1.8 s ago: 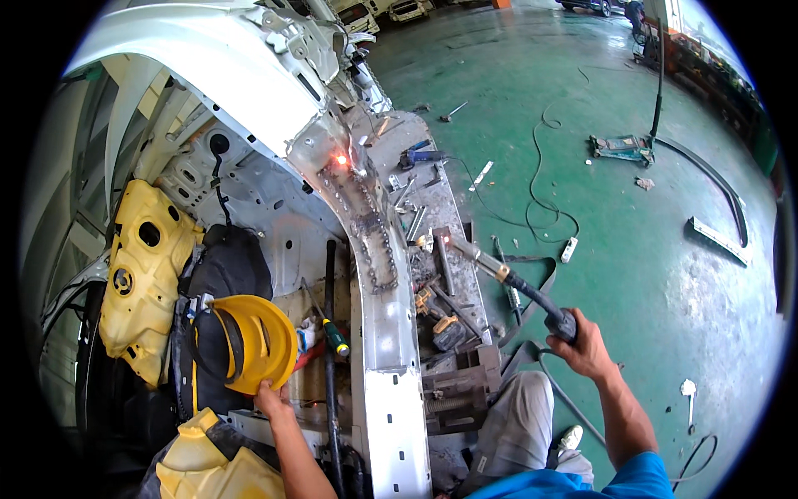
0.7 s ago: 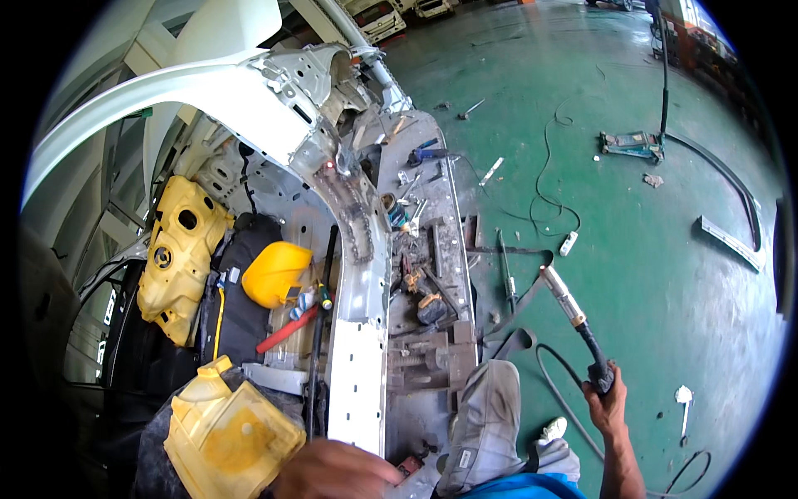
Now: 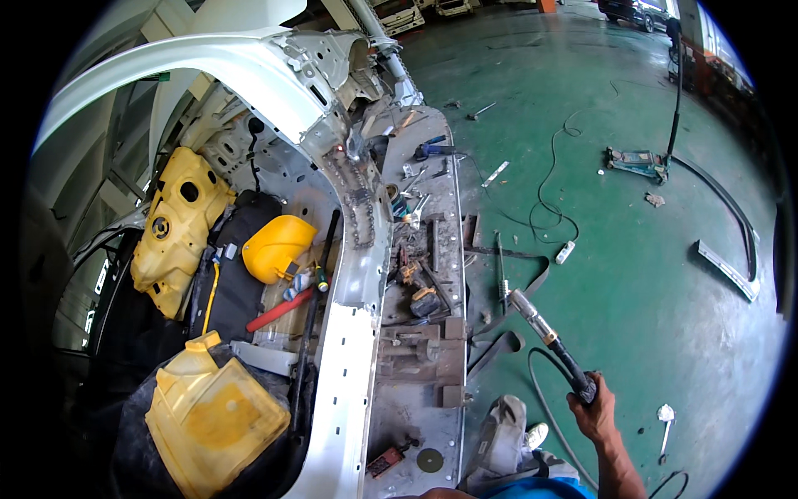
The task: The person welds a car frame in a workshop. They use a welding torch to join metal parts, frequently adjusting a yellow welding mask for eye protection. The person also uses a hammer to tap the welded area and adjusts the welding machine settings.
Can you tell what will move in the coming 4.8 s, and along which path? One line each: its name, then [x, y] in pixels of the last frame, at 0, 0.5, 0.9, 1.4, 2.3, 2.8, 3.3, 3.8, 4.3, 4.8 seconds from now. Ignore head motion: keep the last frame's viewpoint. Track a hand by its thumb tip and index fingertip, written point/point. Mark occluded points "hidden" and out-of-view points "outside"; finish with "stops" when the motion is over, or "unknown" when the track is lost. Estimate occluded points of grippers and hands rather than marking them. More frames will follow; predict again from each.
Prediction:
welding torch: [556, 346] [573, 287] [551, 260] [502, 268] [481, 288] [395, 261] [394, 269] [386, 283] [391, 273] [399, 258]
left hand: outside [423, 378]/[423, 371] [429, 442]/[427, 444] [385, 354]/[380, 350] [267, 341]/[296, 295] [238, 370]/[255, 337] [261, 382]/[275, 353] [339, 347]/[334, 332] [368, 359]/[363, 346] [391, 386]/[387, 376]
right hand: [573, 400]/[585, 378] [571, 334]/[582, 315] [544, 295]/[554, 277] [521, 275]/[524, 254] [489, 293]/[492, 270] [398, 265]/[400, 247] [395, 275]/[396, 258] [397, 283]/[398, 266] [401, 283]/[400, 266] [473, 292]/[475, 274]

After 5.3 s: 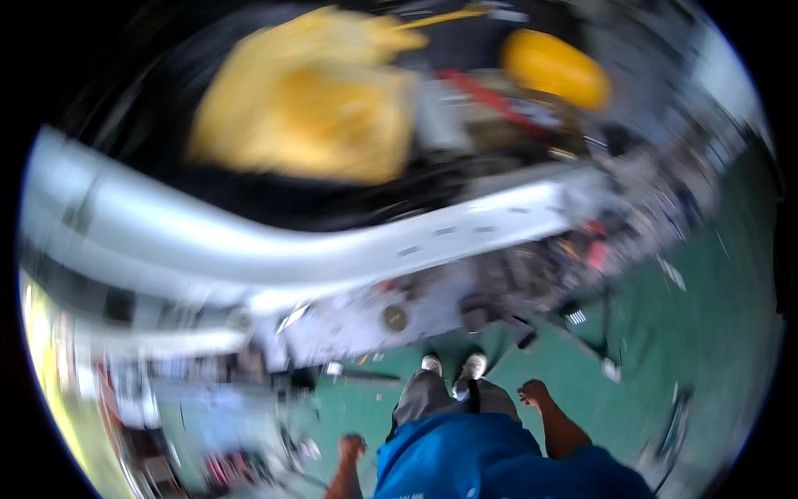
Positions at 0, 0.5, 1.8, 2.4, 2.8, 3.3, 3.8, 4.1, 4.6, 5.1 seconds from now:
left hand: [363, 436]/[366, 437] [374, 462]/[372, 458] outside/[319, 498] [268, 483]/[274, 480] [246, 461]/[250, 457] stops
right hand: [515, 391]/[520, 396] [459, 365]/[461, 361] [233, 443]/[234, 436] [213, 459]/[212, 457] [223, 459]/[220, 460] stops

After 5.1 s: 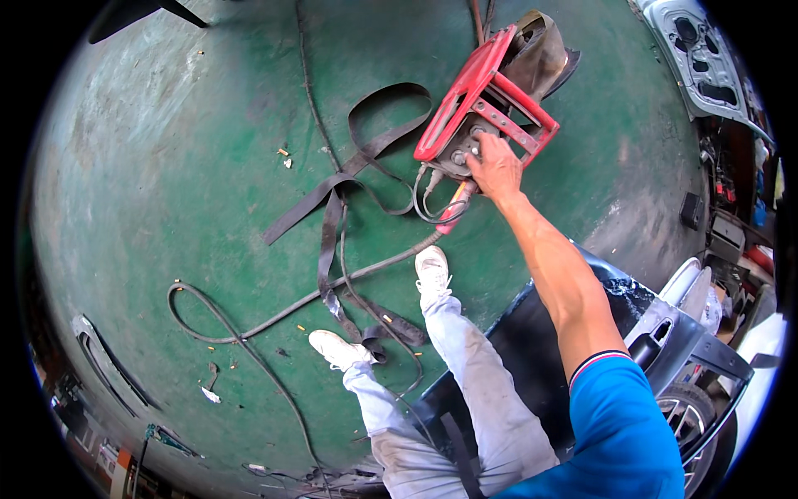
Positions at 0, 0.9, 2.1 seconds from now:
right hand: [470, 157]/[476, 139] [481, 157]/[496, 134] [240, 479]/[238, 474]

